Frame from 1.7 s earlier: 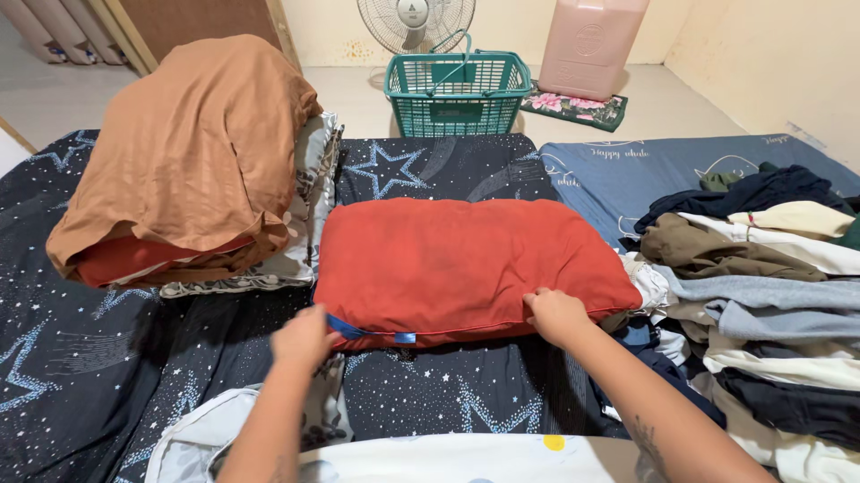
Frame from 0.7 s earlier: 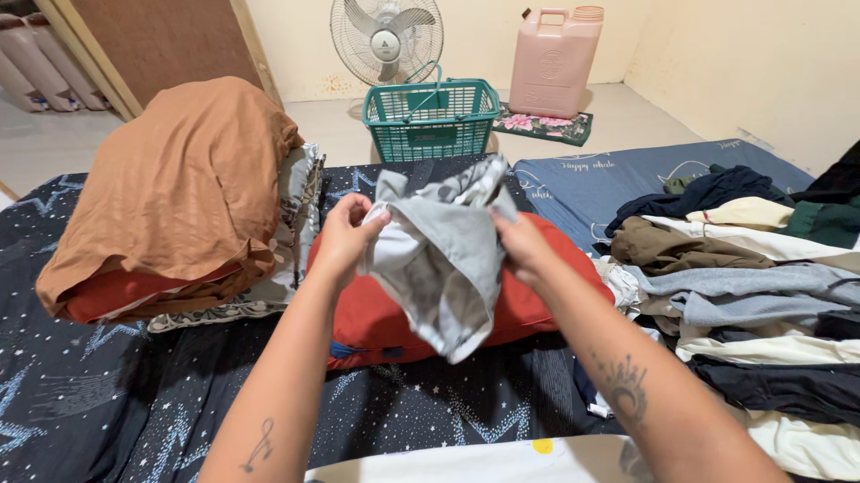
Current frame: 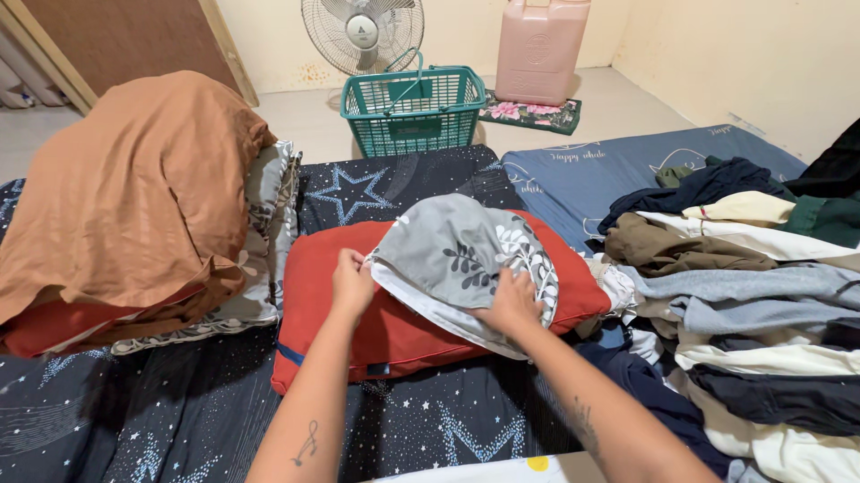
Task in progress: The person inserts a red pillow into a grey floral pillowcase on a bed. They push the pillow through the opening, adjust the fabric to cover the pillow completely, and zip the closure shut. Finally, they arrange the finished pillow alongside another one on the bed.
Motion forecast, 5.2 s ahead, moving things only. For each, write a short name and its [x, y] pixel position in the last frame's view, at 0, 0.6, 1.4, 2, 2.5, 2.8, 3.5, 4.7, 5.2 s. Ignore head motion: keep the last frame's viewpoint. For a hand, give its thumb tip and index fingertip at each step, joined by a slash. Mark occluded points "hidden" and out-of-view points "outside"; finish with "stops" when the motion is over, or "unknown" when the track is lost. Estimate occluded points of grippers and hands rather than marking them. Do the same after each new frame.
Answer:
red pillow: [390, 315] [390, 315] [390, 315] [390, 315] [390, 315] [390, 315] [390, 315] [433, 276] [413, 243]
grey floral pillowcase: [464, 266] [469, 245] [534, 241] [521, 246] [522, 258] [495, 270] [464, 322] [363, 385] [409, 339]
left hand: [367, 262]/[364, 262] [391, 260]/[380, 264] [458, 246]/[438, 262] [414, 226]/[436, 236] [477, 266]/[504, 274] [464, 248]/[481, 252] [410, 281]/[436, 254] [294, 319]/[297, 314] [346, 349]/[350, 352]
right hand: [479, 311]/[505, 271] [573, 240]/[578, 240] [545, 276]/[545, 275] [471, 298]/[466, 292] [457, 278]/[445, 221] [496, 231]/[476, 194] [492, 257]/[481, 261] [425, 352]/[432, 335] [458, 275]/[450, 251]

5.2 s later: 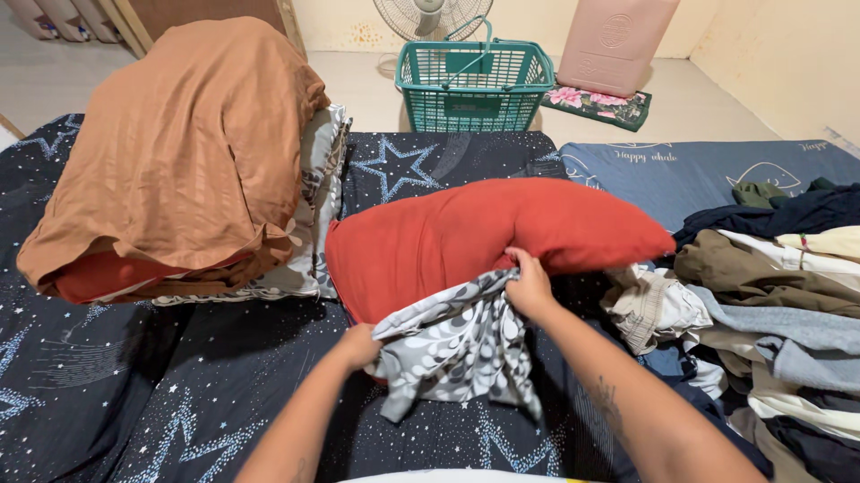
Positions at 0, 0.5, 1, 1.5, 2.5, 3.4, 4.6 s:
red pillow: [470, 239] [455, 222] [454, 217] [454, 217] [445, 230] [466, 227] [469, 210]
grey floral pillowcase: [457, 342] [521, 315] [501, 336] [463, 357] [392, 335] [476, 333] [456, 306]
left hand: [384, 338]/[387, 341] [494, 354]/[497, 342] [422, 300]/[443, 297] [347, 320]/[375, 282] [340, 298]/[329, 292] [417, 323]/[425, 291] [401, 250]/[402, 245]
right hand: [512, 278]/[508, 251] [530, 228]/[510, 197] [564, 295]/[552, 296] [508, 323]/[486, 310] [439, 330]/[442, 318] [530, 329]/[531, 314] [514, 270]/[512, 256]

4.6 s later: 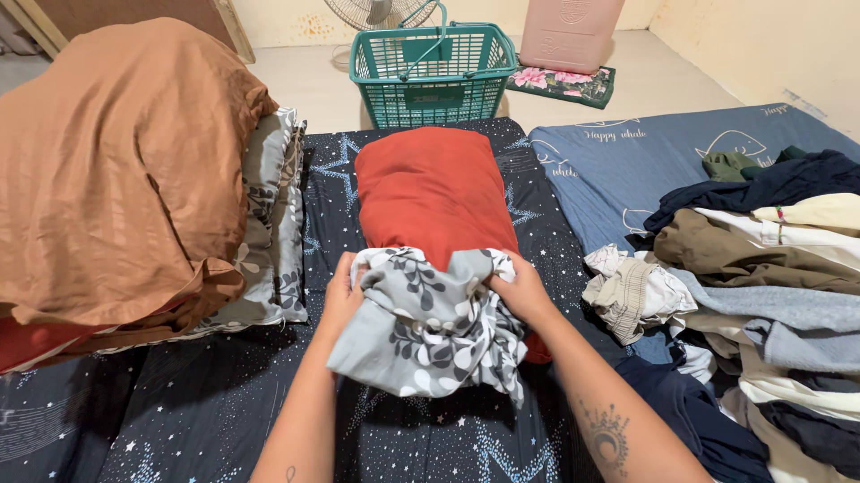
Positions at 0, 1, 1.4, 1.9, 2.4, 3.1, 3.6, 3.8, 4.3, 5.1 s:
red pillow: [434, 215] [438, 243] [435, 245] [437, 240] [427, 241] [418, 250] [417, 248] [416, 251] [419, 252] [431, 249]
grey floral pillowcase: [430, 322] [426, 371] [395, 371] [402, 367] [401, 368] [430, 385] [439, 386] [433, 378] [424, 371] [454, 389]
left hand: [364, 267]/[365, 261] [394, 310]/[390, 292] [465, 346]/[472, 333] [497, 342]/[510, 336] [475, 326]/[477, 312] [457, 340]/[459, 336] [463, 345]/[460, 337] [430, 347]/[433, 317] [347, 348]/[351, 319] [392, 342]/[393, 331]
right hand: [488, 277]/[485, 261] [488, 350]/[487, 338] [543, 336]/[562, 326] [517, 306]/[496, 311] [483, 338]/[490, 329] [500, 318]/[491, 330] [478, 288]/[482, 309] [476, 288]/[488, 305] [475, 290]/[492, 312] [431, 333]/[436, 290]

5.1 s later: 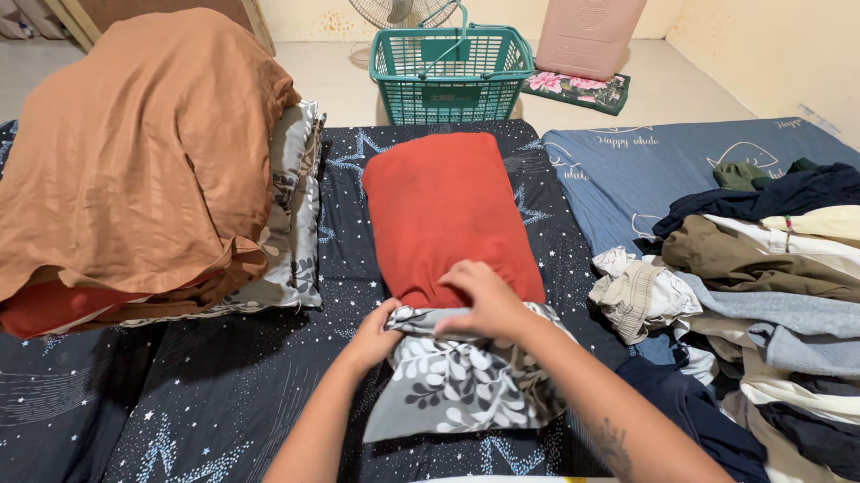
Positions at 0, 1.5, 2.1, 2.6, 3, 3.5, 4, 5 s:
red pillow: [447, 241] [458, 251] [448, 261] [442, 269] [437, 264] [428, 261] [422, 248] [365, 259]
grey floral pillowcase: [464, 376] [479, 380] [453, 388] [459, 409] [466, 399] [441, 400] [449, 396] [424, 427]
left hand: [404, 330]/[406, 319] [426, 333]/[438, 319] [380, 322]/[384, 316] [516, 339]/[525, 323] [504, 364]/[498, 337] [456, 339]/[456, 346] [455, 324]/[465, 334] [424, 406]/[422, 315]
right hand: [446, 320]/[452, 280] [456, 308]/[456, 303] [512, 358]/[535, 335] [519, 380]/[511, 364] [510, 343]/[512, 336] [496, 356]/[488, 367] [500, 354]/[495, 340] [445, 339]/[414, 352]

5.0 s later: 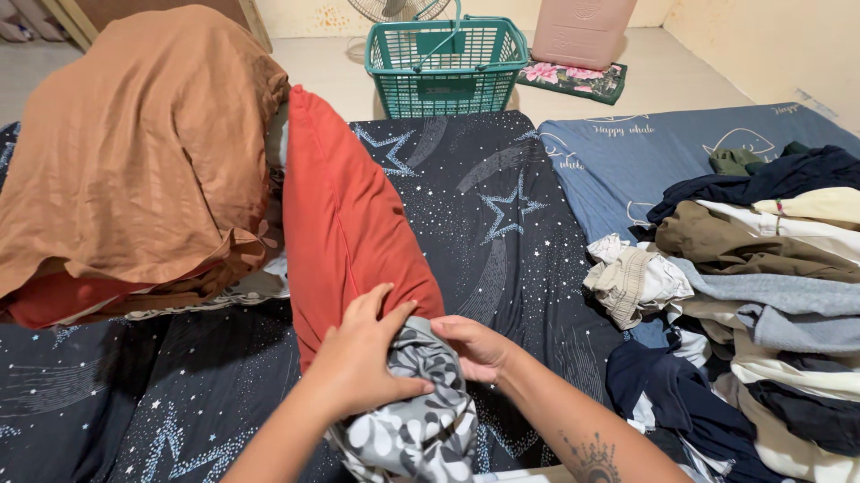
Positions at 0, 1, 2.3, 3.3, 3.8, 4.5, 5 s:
red pillow: [356, 248] [360, 247] [394, 276] [386, 281] [386, 284] [374, 282] [380, 275]
grey floral pillowcase: [417, 409] [404, 401] [468, 408] [444, 406] [438, 419] [463, 418] [461, 408]
left hand: [416, 389]/[412, 302] [410, 357]/[397, 336] [417, 340]/[406, 340] [368, 346]/[374, 349] [364, 347]/[364, 350] [478, 329]/[477, 316] [486, 307]/[469, 300]
right hand: [436, 325]/[407, 338] [453, 345]/[454, 338] [459, 341]/[480, 339] [492, 339]/[487, 339] [507, 349]/[506, 352] [503, 325]/[501, 327] [507, 374]/[520, 379]

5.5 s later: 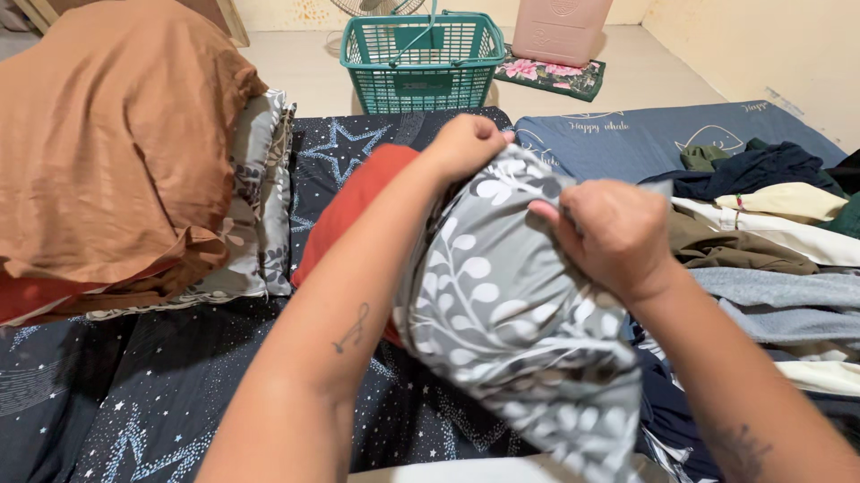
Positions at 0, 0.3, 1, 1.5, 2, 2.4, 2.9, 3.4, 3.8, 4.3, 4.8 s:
red pillow: [352, 221] [372, 224] [342, 262] [379, 238] [405, 244] [402, 235] [384, 225] [355, 240] [348, 199] [366, 262] [379, 296]
grey floral pillowcase: [517, 302] [518, 324] [515, 304] [546, 289] [571, 273] [561, 249] [532, 233] [513, 257] [560, 303] [552, 345] [610, 362]
left hand: [512, 155]/[495, 167] [498, 208]/[476, 218] [386, 171]/[369, 177] [418, 252]/[403, 258] [495, 315]/[474, 313] [492, 279]/[484, 275] [458, 223]/[459, 226] [427, 235]/[437, 239] [363, 210]/[353, 225] [407, 293]/[410, 290] [449, 393]/[456, 376]
right hand: [530, 219]/[568, 221] [517, 304]/[551, 291] [636, 376]/[666, 359] [593, 236]/[613, 221] [528, 378]/[537, 337] [538, 322]/[529, 299] [565, 257]/[551, 229] [574, 244]/[554, 208] [723, 257]/[700, 226] [694, 310]/[680, 275] [454, 359]/[452, 293]

